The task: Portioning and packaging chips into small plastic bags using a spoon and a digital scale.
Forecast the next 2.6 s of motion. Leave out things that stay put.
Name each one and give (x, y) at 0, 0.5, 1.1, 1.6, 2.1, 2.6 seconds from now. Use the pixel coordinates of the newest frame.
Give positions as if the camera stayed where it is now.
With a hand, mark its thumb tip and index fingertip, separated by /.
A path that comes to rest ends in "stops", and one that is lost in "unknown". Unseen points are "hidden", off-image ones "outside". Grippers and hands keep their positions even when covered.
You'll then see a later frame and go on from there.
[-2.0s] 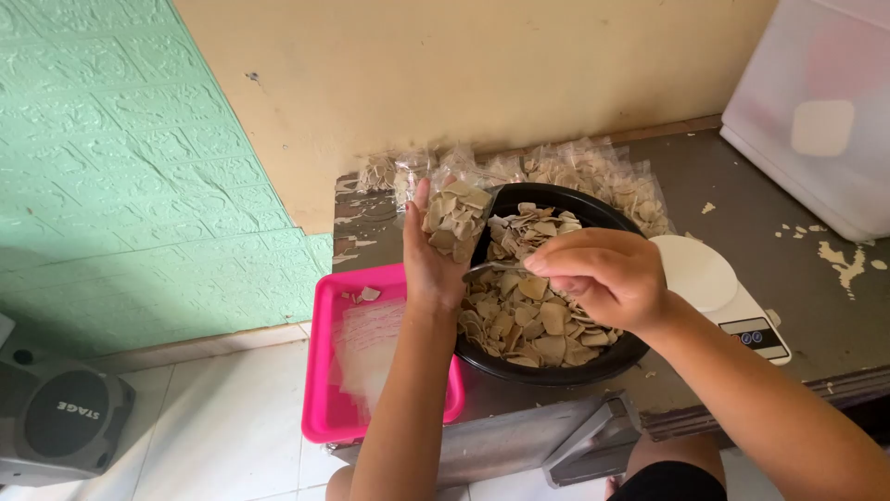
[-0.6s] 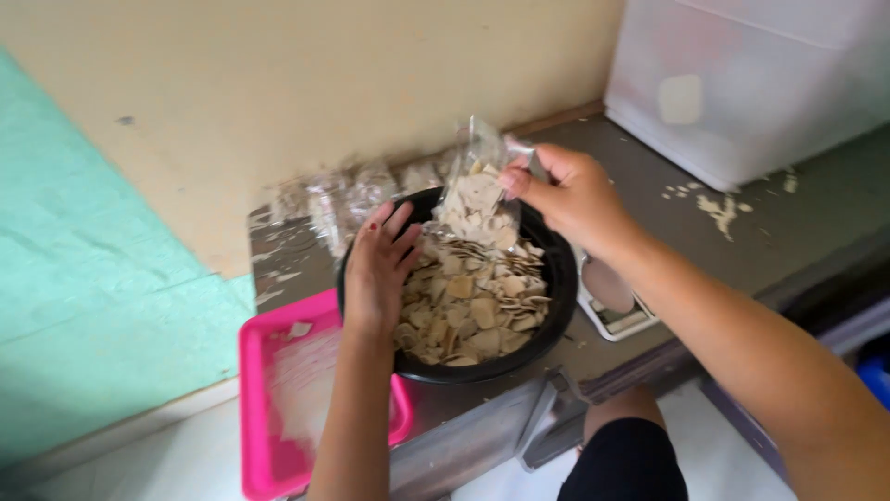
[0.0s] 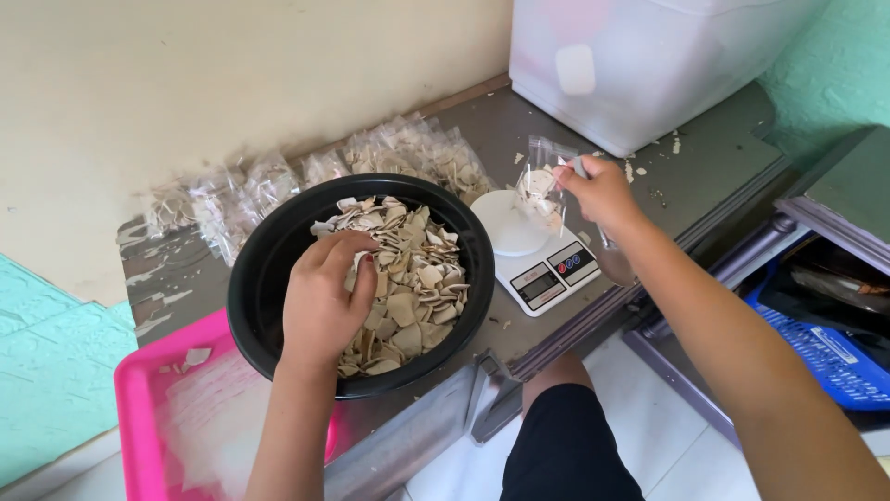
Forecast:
metal spoon: (604, 234) (579, 248) (585, 245) (600, 242) (577, 245) (574, 205)
small clear plastic bag of chips: (542, 189) (510, 212) (511, 212) (509, 213) (510, 210) (475, 157)
right hand: (560, 171)/(560, 173) (530, 190)/(530, 189) (538, 191)/(538, 194) (558, 187)/(558, 193) (530, 184)/(532, 184) (499, 125)/(501, 124)

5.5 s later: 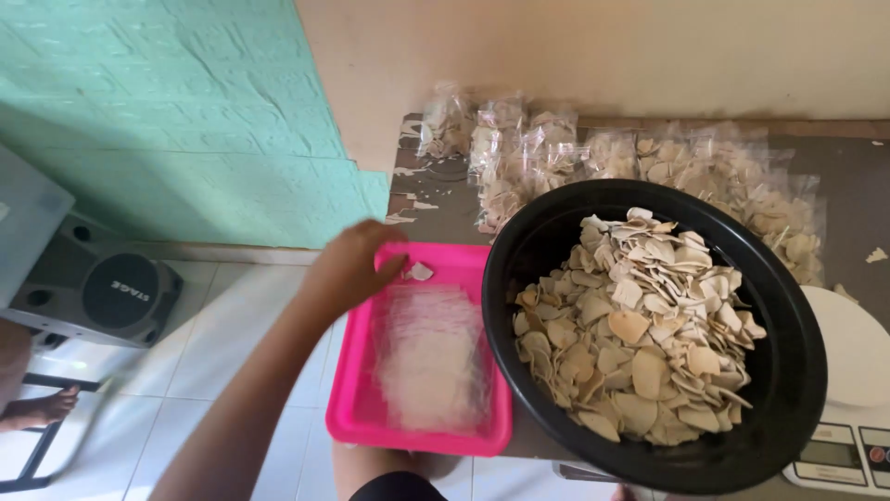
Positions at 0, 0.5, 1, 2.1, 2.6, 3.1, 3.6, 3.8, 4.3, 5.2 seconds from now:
metal spoon: hidden hidden hidden outside outside outside outside outside (742, 259) (620, 234)
small clear plastic bag: hidden hidden hidden hidden hidden (439, 379) (574, 358) (613, 345) (613, 326) (596, 278)
left hand: (401, 258)/(407, 239) (456, 390)/(413, 341) (442, 392)/(423, 359) (454, 404)/(423, 334) (427, 367)/(412, 328) (405, 361)/(399, 359) (543, 325)/(531, 310) (605, 315)/(590, 306) (601, 306)/(589, 294) (608, 283)/(562, 216)

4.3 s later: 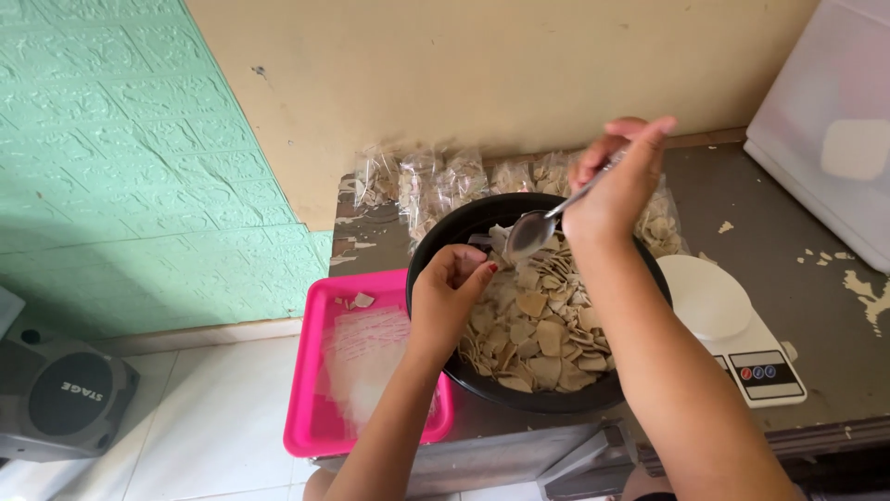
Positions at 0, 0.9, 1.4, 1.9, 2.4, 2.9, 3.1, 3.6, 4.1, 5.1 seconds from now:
metal spoon: (562, 207) (490, 211) (579, 256) (585, 261) (590, 206) (565, 219) (559, 223) (519, 237) (481, 199) (487, 230)
small clear plastic bag: (503, 283) (479, 245) (490, 246) (488, 249) (500, 284) (504, 292) (503, 292) (496, 270) (450, 238) (457, 260)
left hand: (490, 268)/(482, 262) (488, 247)/(441, 201) (457, 237)/(452, 214) (482, 253)/(473, 232) (505, 270)/(499, 256) (515, 285)/(507, 259) (515, 286)/(508, 260) (482, 256)/(465, 229) (395, 228)/(419, 216) (418, 225)/(431, 205)
right hand: (674, 125)/(614, 128) (461, 222)/(466, 224) (509, 199)/(492, 198) (508, 183)/(498, 195) (731, 148)/(644, 149) (661, 141)/(580, 165) (644, 140)/(568, 166) (544, 153)/(519, 202) (528, 157)/(511, 180) (518, 162)/(500, 202)

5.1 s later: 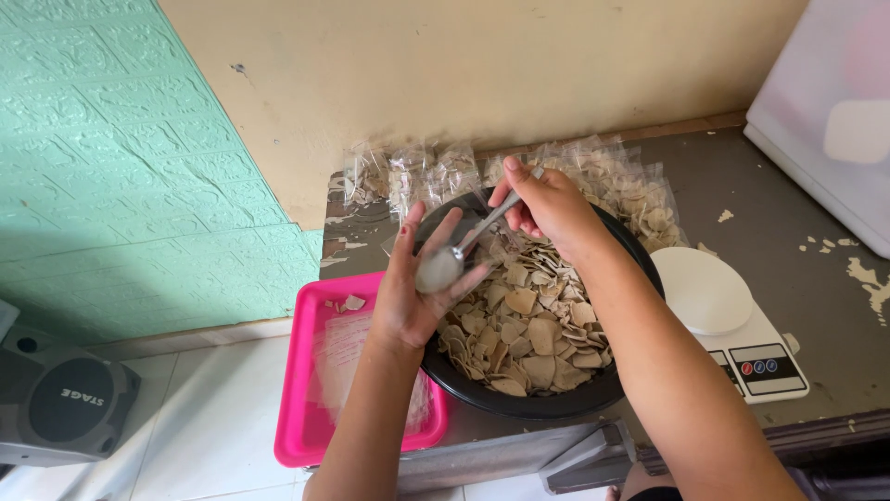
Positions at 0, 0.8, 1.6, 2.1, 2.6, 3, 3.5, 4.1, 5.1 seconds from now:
metal spoon: (478, 230) (471, 213) (493, 212) (490, 214) (547, 155) (484, 222) (461, 266) (471, 269) (522, 228)
small clear plastic bag: (448, 262) (449, 258) (453, 249) (451, 252) (437, 244) (427, 244) (428, 243) (424, 244) (433, 248)
left hand: (405, 227)/(420, 204) (416, 233)/(422, 200) (413, 231)/(425, 215) (422, 231)/(436, 216) (384, 229)/(393, 217) (374, 234)/(382, 217) (378, 234)/(386, 216) (376, 234)/(383, 217) (387, 233)/(395, 216)
right hand: (508, 158)/(491, 200) (513, 153)/(493, 186) (549, 134)/(517, 181) (549, 136)/(518, 181) (617, 113)/(586, 139) (489, 181)/(490, 199) (464, 228)/(462, 249) (468, 228)/(467, 252) (523, 164)/(519, 192)

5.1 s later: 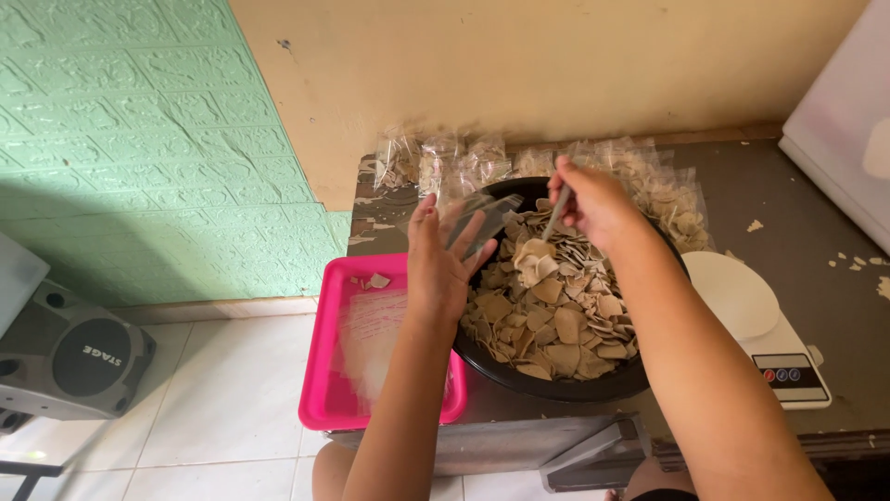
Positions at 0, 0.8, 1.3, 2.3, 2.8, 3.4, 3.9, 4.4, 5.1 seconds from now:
metal spoon: (553, 220) (592, 197) (589, 189) (597, 171) (519, 236) (512, 253) (514, 255) (510, 252) (517, 257)
small clear plastic bag: (469, 230) (483, 238) (486, 236) (460, 229) stops
left hand: (427, 211)/(433, 196) (461, 211)/(461, 197) (463, 210)/(471, 195) (415, 211)/(423, 198) (416, 214)/(421, 198) stops
right hand: (561, 156)/(553, 184) (632, 143)/(611, 166) (638, 136)/(612, 159) (677, 119)/(645, 129) (519, 198)/(520, 205) (502, 222)/(506, 234) (500, 221)/(506, 237) (501, 214)/(503, 233) (507, 222)/(510, 236)

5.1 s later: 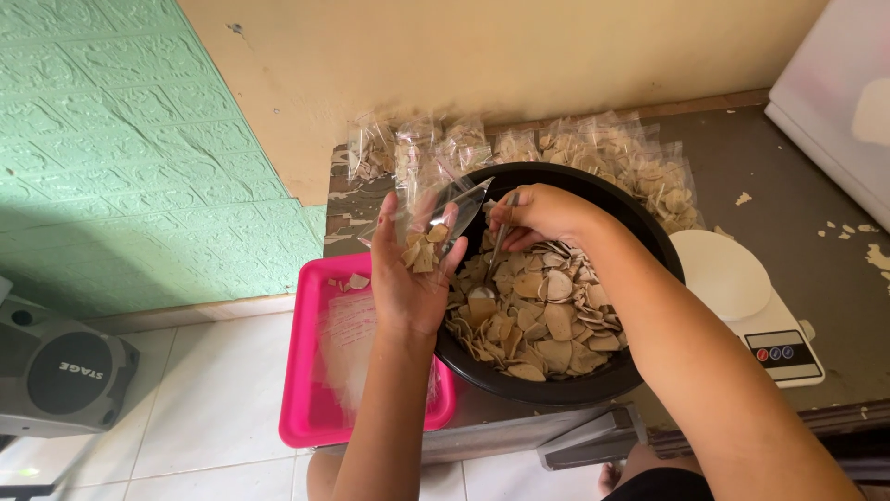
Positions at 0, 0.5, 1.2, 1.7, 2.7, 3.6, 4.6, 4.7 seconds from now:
metal spoon: (498, 249) (498, 252) (496, 248) (505, 231) (547, 115) (479, 137) (536, 156) (539, 155)
small clear plastic bag: (432, 231) (432, 232) (433, 231) (431, 230) (434, 235) (426, 228) (408, 234) (408, 234)
left hand: (384, 219)/(395, 196) (384, 220)/(394, 197) (387, 218)/(396, 195) (380, 217)/(390, 196) (384, 214)/(401, 190) (381, 214)/(400, 187) (362, 225)/(373, 198) (364, 225)/(373, 200)
right hand: (485, 213)/(490, 227) (485, 221)/(490, 238) (485, 209)/(489, 226) (499, 183)/(503, 203) (575, 50)/(573, 71) (483, 71)/(481, 92) (550, 117)/(545, 130) (540, 133)/(540, 132)

